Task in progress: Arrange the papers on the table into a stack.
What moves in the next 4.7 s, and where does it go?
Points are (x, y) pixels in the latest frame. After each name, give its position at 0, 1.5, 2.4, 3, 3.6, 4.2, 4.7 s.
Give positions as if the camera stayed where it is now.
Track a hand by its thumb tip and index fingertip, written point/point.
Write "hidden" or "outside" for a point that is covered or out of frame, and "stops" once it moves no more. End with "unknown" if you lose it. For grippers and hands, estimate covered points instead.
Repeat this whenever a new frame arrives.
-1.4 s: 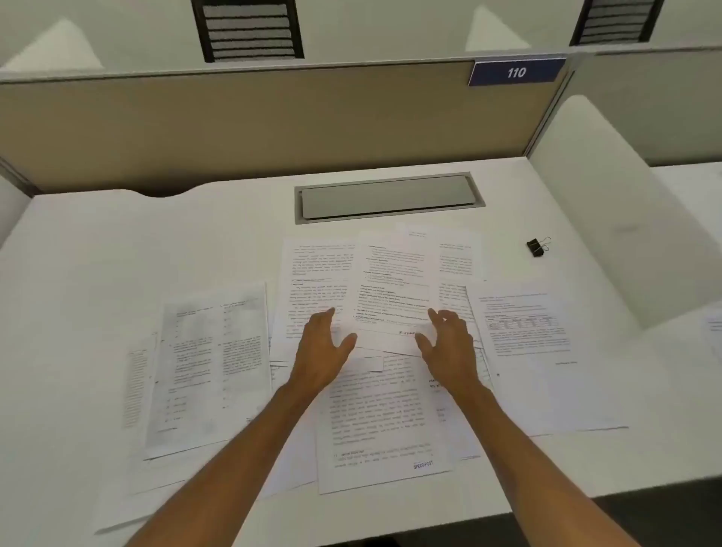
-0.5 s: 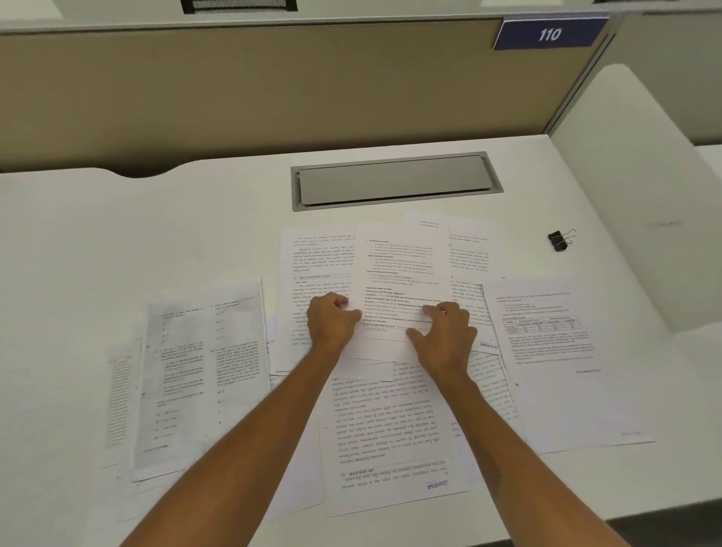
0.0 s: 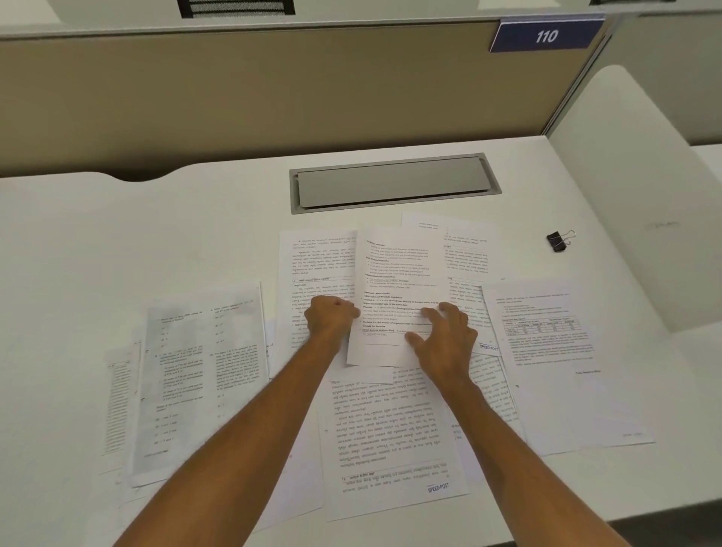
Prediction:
printed sheet with bold headings (top of paper stack): (398, 297) (339, 273) (235, 257) (213, 379) (196, 412) (196, 404) (189, 392)
left hand: (359, 314)/(353, 309) (298, 277)/(290, 261) (183, 299)/(176, 266) (153, 393)/(151, 380) (155, 421)/(136, 415) (121, 422)/(93, 423) (134, 425)/(138, 419)
right hand: (407, 333)/(425, 312) (376, 316)/(395, 294) (328, 296)/(331, 280) (273, 370)/(279, 359) (250, 390)/(287, 364) (251, 393)/(283, 375) (239, 392)/(271, 366)

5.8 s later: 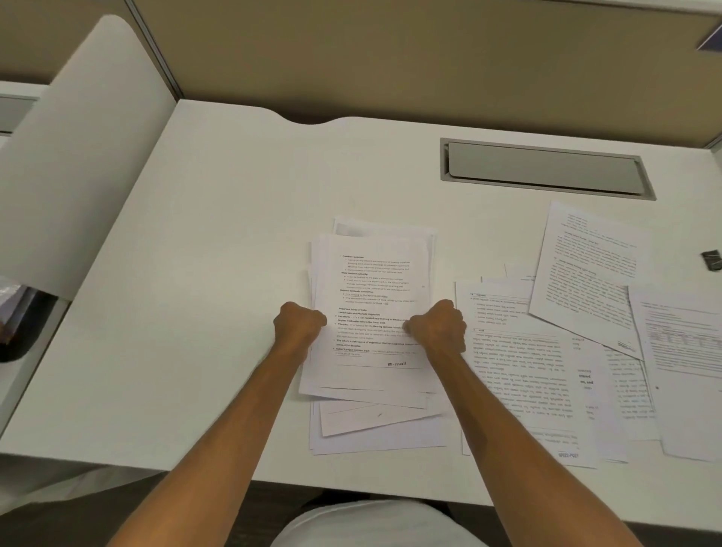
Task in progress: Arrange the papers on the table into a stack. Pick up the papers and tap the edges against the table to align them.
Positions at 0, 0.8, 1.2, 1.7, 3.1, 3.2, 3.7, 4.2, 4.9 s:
printed sheet with bold headings (top of paper stack): (370, 316) (369, 323) (377, 290) (387, 231) (394, 262) (391, 259) (386, 257) (383, 259) (401, 265)
left hand: (323, 322)/(314, 320) (330, 321)/(318, 315) (326, 300)/(326, 272) (339, 262)/(315, 224) (318, 204)/(320, 212) (336, 225)/(319, 224) (306, 271)/(317, 271) (317, 273)/(317, 263) (344, 283)/(341, 271)
right hand: (407, 326)/(435, 315) (405, 327)/(436, 309) (414, 301)/(411, 280) (431, 264)/(429, 247) (465, 206)/(463, 223) (448, 232)/(460, 214) (451, 266)/(446, 247) (442, 286)/(445, 260) (473, 292)/(467, 285)

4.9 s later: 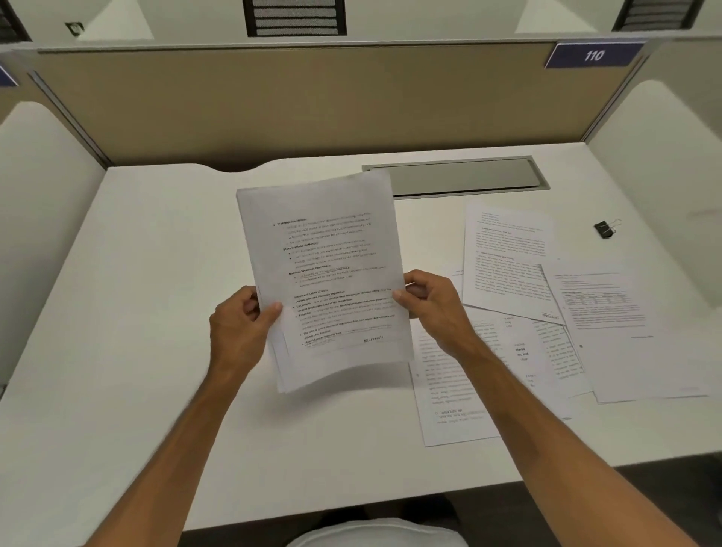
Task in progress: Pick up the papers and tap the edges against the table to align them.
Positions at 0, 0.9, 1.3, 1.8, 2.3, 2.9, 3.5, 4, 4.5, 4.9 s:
printed sheet with bold headings (top of paper stack): (329, 280) (513, 308) (563, 314) (630, 331) (637, 326) (592, 275) (515, 264) (527, 269) (540, 245) (497, 306)
left hand: (280, 307)/(275, 296) (468, 318)/(464, 304) (526, 322)/(515, 309) (599, 326)/(594, 317) (604, 320)/(592, 308) (552, 272)/(548, 255) (479, 248)/(473, 241) (490, 247)/(480, 243) (502, 220)/(496, 214) (451, 294)/(444, 285)
right hand: (396, 292)/(392, 287) (567, 311)/(566, 306) (615, 323)/(616, 317) (669, 337)/(675, 337) (670, 338)/(686, 328) (641, 287)/(647, 282) (578, 274)/(583, 269) (566, 269)/(579, 271) (585, 250)/(587, 247) (544, 299)/(539, 290)

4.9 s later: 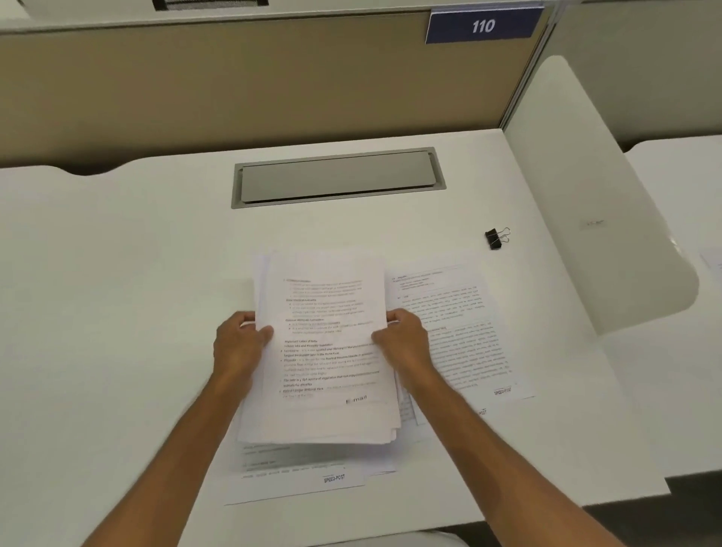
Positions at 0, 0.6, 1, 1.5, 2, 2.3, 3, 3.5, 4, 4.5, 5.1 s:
printed sheet with bold headings (top of paper stack): (323, 344) (307, 384) (315, 386) (381, 360) (442, 346) (442, 344) (419, 347) (417, 349) (358, 353) (353, 360) (337, 307)
left hand: (270, 330)/(266, 318) (255, 385)/(241, 369) (262, 388)/(245, 372) (325, 371)/(326, 362) (401, 347)/(396, 340) (403, 346)/(395, 341) (380, 350)/(365, 347) (378, 346)/(359, 341) (317, 354)/(297, 343) (304, 358)/(290, 351) (288, 331)/(280, 311)
right hand: (377, 335)/(376, 323) (350, 377)/(382, 353) (356, 372)/(362, 345) (422, 351)/(420, 325) (488, 332)/(494, 321) (484, 333)/(496, 319) (460, 344)/(471, 331) (458, 343)/(471, 327) (409, 349)/(418, 331) (397, 341)/(408, 335) (401, 311)/(395, 290)

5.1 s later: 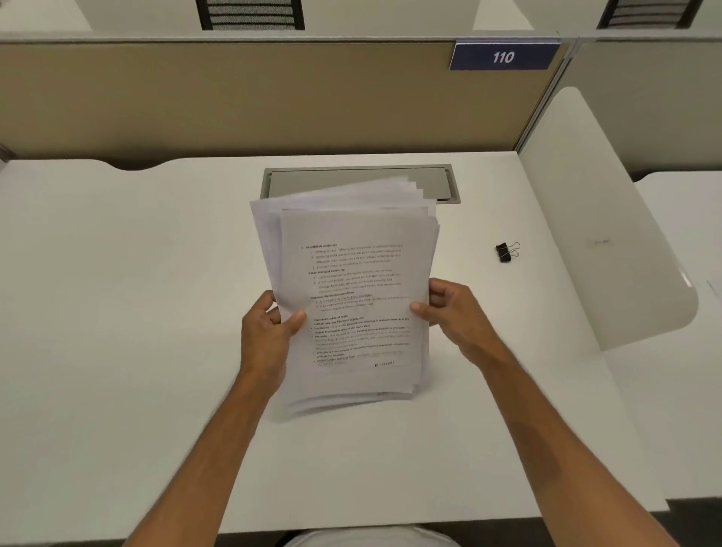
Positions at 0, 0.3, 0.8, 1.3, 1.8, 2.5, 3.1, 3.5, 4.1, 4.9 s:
printed sheet with bold headings (top of paper stack): (353, 299) (351, 260) (344, 278) (341, 276) (340, 274) (341, 276) (343, 277) (343, 267) (345, 274) (349, 275)
left hand: (307, 317)/(302, 298) (294, 281)/(285, 267) (285, 290)/(270, 269) (290, 290)/(269, 273) (269, 247)/(265, 240) (254, 235)/(266, 241) (276, 280)/(271, 264) (279, 293)/(280, 278) (296, 295)/(287, 284) (266, 228)/(273, 238)
right hand: (412, 308)/(408, 289) (420, 278)/(413, 255) (406, 284)/(403, 270) (392, 286)/(401, 265) (410, 195)/(407, 232) (409, 203)/(408, 226) (394, 263)/(405, 231) (402, 276)/(397, 255) (396, 294)/(397, 269) (406, 206)/(406, 221)

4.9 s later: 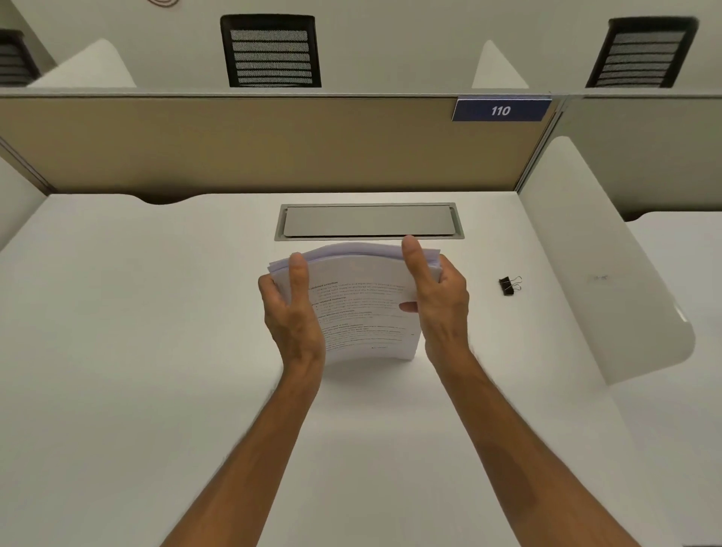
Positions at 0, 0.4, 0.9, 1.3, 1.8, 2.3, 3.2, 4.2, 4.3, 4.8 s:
printed sheet with bold headings (top of paper stack): (361, 305) (363, 308) (359, 304) (359, 303) (357, 313) (333, 305) (361, 373) (350, 355) stops
left hand: (289, 261)/(293, 270) (288, 256)/(291, 269) (314, 294)/(302, 287) (293, 310)/(298, 309) (288, 326)/(294, 320) (267, 326)/(272, 312) (274, 361)/(251, 332) (267, 363)/(277, 353) (265, 359)/(275, 349) (266, 368)/(275, 360)
right hand: (414, 243)/(413, 256) (414, 249)/(416, 267) (399, 302)/(412, 286) (414, 305)/(410, 289) (418, 322)/(406, 304) (414, 353)/(434, 341) (442, 372)/(433, 359) (425, 355)/(421, 343) (423, 354)/(419, 339) (424, 365)/(418, 351)

